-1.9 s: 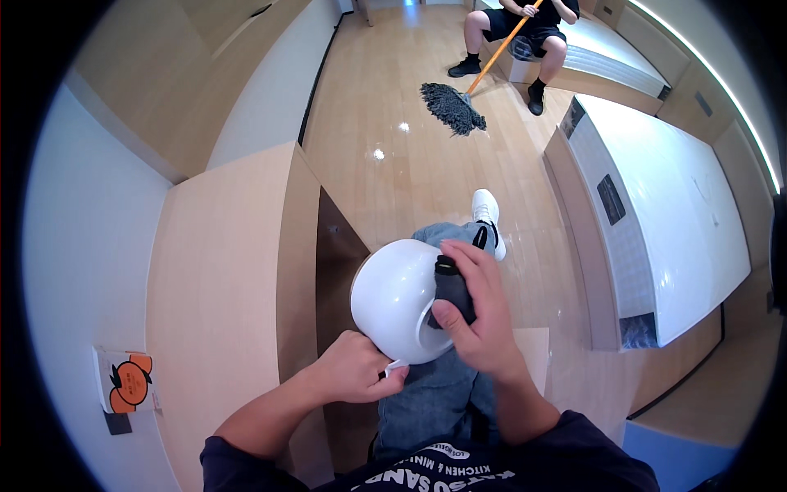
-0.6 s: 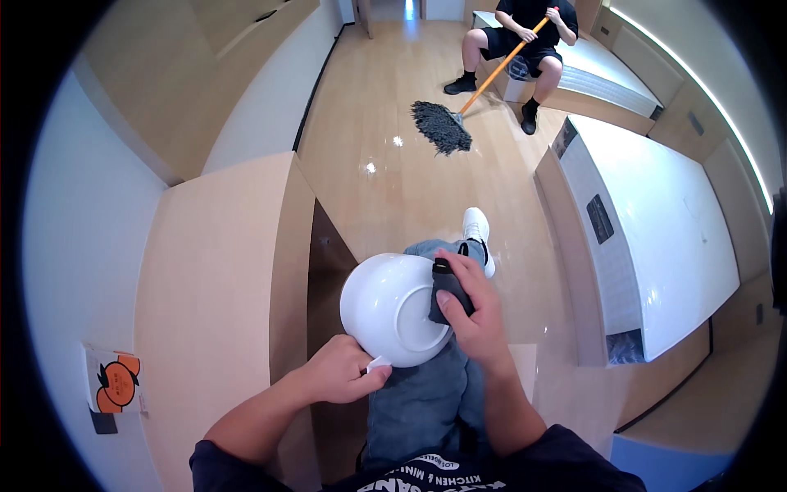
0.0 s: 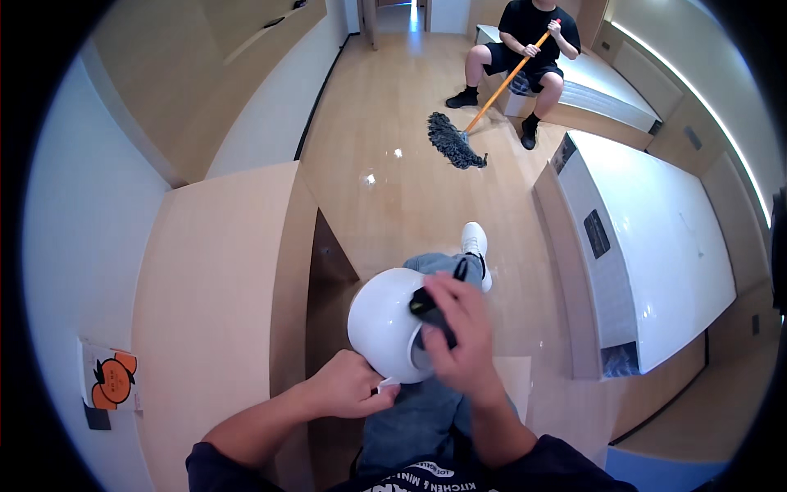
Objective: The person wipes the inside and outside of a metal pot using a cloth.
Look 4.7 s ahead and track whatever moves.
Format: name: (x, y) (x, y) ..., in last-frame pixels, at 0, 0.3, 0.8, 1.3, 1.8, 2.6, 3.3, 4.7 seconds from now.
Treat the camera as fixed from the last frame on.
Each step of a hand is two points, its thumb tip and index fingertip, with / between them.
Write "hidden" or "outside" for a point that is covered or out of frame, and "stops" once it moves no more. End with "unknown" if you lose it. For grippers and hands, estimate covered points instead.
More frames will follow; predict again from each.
dark gray cloth: (434, 315) (451, 305) (431, 309) (447, 303) (453, 299) stops
left hand: (394, 391)/(386, 387) (392, 389)/(384, 385) (391, 388)/(380, 385) (390, 385)/(377, 383) (387, 374)/(368, 383) (383, 374)/(367, 383) (384, 383)/(371, 387) (380, 383)/(372, 386)
right hand: (436, 323)/(433, 281) (449, 316)/(447, 275) (436, 318)/(435, 276) (444, 313)/(444, 273) (456, 303)/(451, 269) (445, 316)/(453, 264) (450, 312)/(447, 266) (443, 311)/(443, 266)

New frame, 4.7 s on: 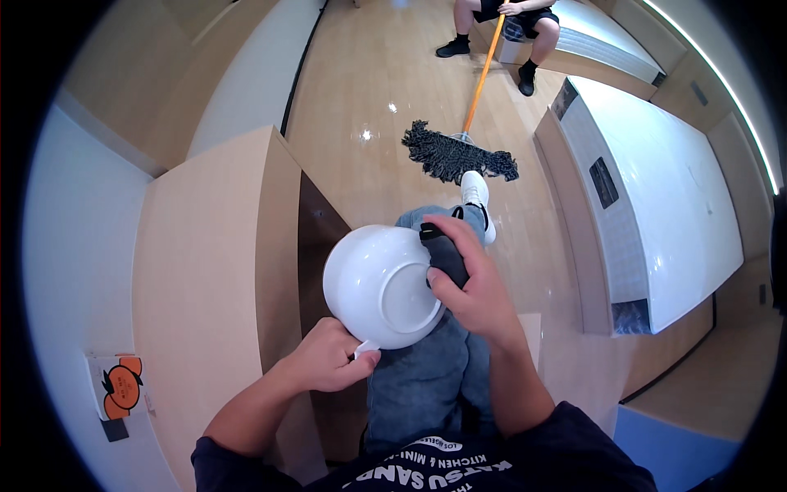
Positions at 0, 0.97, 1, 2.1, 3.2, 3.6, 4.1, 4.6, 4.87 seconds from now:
dark gray cloth: (444, 256) (446, 255) (446, 255) (458, 272) (447, 268) (454, 279) (453, 278) (448, 271) (436, 273)
left hand: (372, 359)/(365, 361) (366, 347)/(348, 353) (366, 346)/(348, 353) (376, 363)/(370, 362) (387, 361)/(370, 368) (384, 355)/(367, 365) (380, 357)/(366, 364) (380, 362)/(369, 366) (382, 369)/(375, 366)
right hand: (434, 274)/(430, 222) (432, 284)/(429, 233) (432, 280)/(430, 236) (440, 285)/(444, 261) (431, 272)/(439, 251) (450, 283)/(451, 257) (447, 280)/(449, 258) (438, 278)/(439, 255) (426, 295)/(423, 270)

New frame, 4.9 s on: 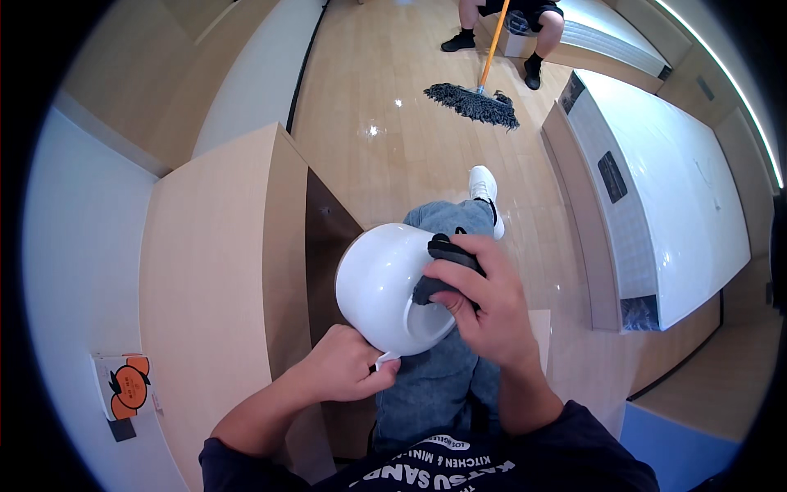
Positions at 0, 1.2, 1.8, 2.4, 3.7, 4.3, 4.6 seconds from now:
dark gray cloth: (446, 271) (453, 267) (471, 274) (482, 281) (429, 280) (455, 264) (461, 267)
right hand: (436, 294)/(433, 268) (442, 283)/(443, 258) (462, 273)/(466, 255) (469, 288)/(474, 266) (422, 306)/(414, 283) (440, 263)/(445, 245) (448, 265)/(451, 243)

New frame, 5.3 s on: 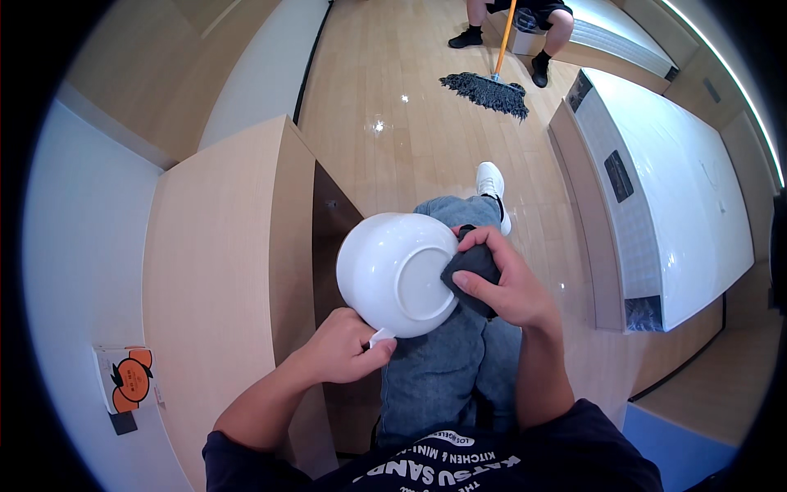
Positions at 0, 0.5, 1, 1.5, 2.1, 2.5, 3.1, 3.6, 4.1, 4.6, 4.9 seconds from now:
dark gray cloth: (471, 271) (465, 266) (467, 263) (477, 250) (460, 269) (467, 256) (477, 260) (475, 257) (472, 251) (439, 272) (460, 253)
left hand: (389, 347)/(377, 355) (390, 343)/(377, 352) (391, 345)/(377, 352) (394, 359)/(389, 354) (395, 363)/(393, 355) (398, 359)/(394, 352) stops
right hand: (456, 280)/(461, 250) (451, 264)/(460, 242) (450, 257)/(462, 238) (446, 278)/(481, 205) (432, 309)/(453, 223) (431, 276)/(455, 219) (454, 262)/(462, 229) (449, 257)/(457, 229) (442, 264)/(456, 219) (413, 301)/(421, 239) (428, 267)/(440, 223)

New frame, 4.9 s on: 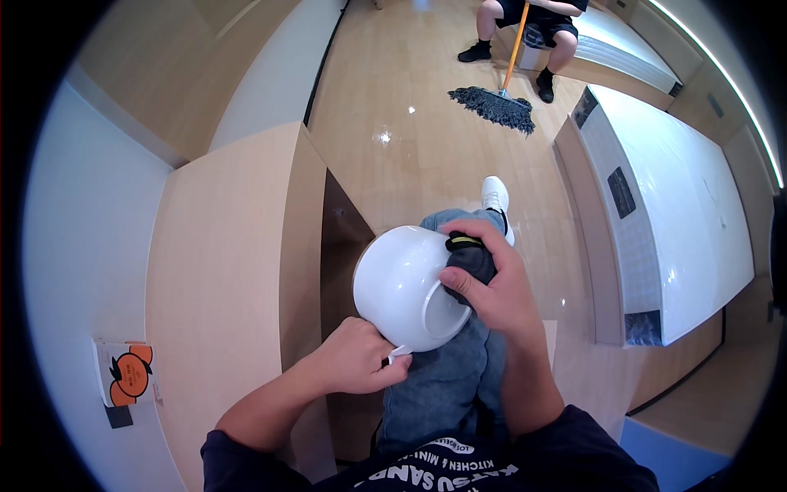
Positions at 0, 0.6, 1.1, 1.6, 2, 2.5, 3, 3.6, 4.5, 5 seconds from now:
white pot with handle: (412, 288) (405, 276) (401, 261) (399, 257) (401, 259) (400, 262) (409, 274) (415, 279) (415, 280) (405, 283)
dark gray cloth: (469, 263) (483, 274) (517, 271) (679, 409) (676, 400) (629, 394) (504, 275) (494, 278) (503, 277) (486, 278)
left hand: (403, 362)/(396, 359) (398, 346)/(386, 350) (395, 321)/(383, 344) (387, 316)/(363, 349) (390, 316)/(363, 350) (395, 326)/(376, 346) (412, 349)/(406, 350) (420, 355)/(417, 347) (414, 355)/(414, 350) (413, 356)/(405, 354)
right hand: (438, 276)/(450, 234) (461, 278)/(467, 252) (545, 242)/(506, 223) (680, 438)/(688, 448) (683, 412)/(676, 431) (645, 394)/(623, 408) (485, 264)/(508, 234) (475, 268)/(499, 246) (482, 273)/(504, 244) (469, 276)/(488, 252)

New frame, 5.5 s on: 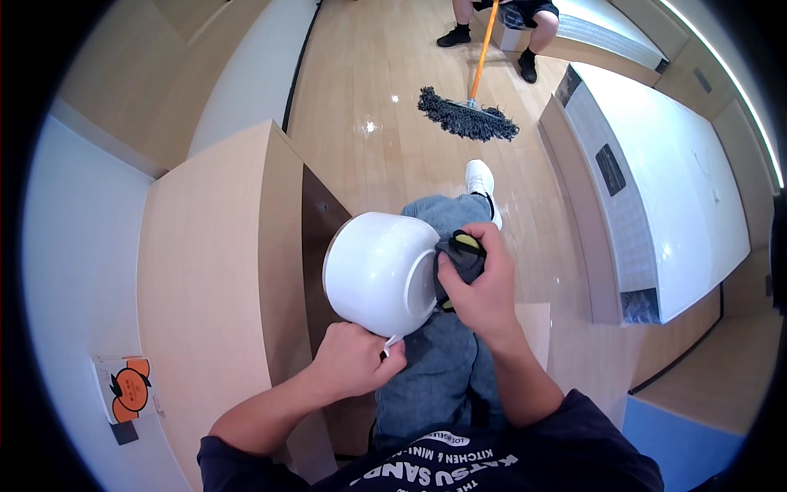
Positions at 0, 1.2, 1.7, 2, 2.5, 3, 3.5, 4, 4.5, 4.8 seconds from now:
dark gray cloth: (459, 263) (447, 259) (449, 259) (441, 264) (438, 261) (446, 257) (452, 261) (454, 261) (452, 257) (453, 254)
right hand: (441, 259)/(459, 237) (432, 249)/(448, 231) (437, 250)/(450, 233) (427, 258)/(441, 237) (424, 252)/(441, 236) (429, 249)/(447, 234) (436, 247)/(457, 231) (437, 246)/(457, 231) stops

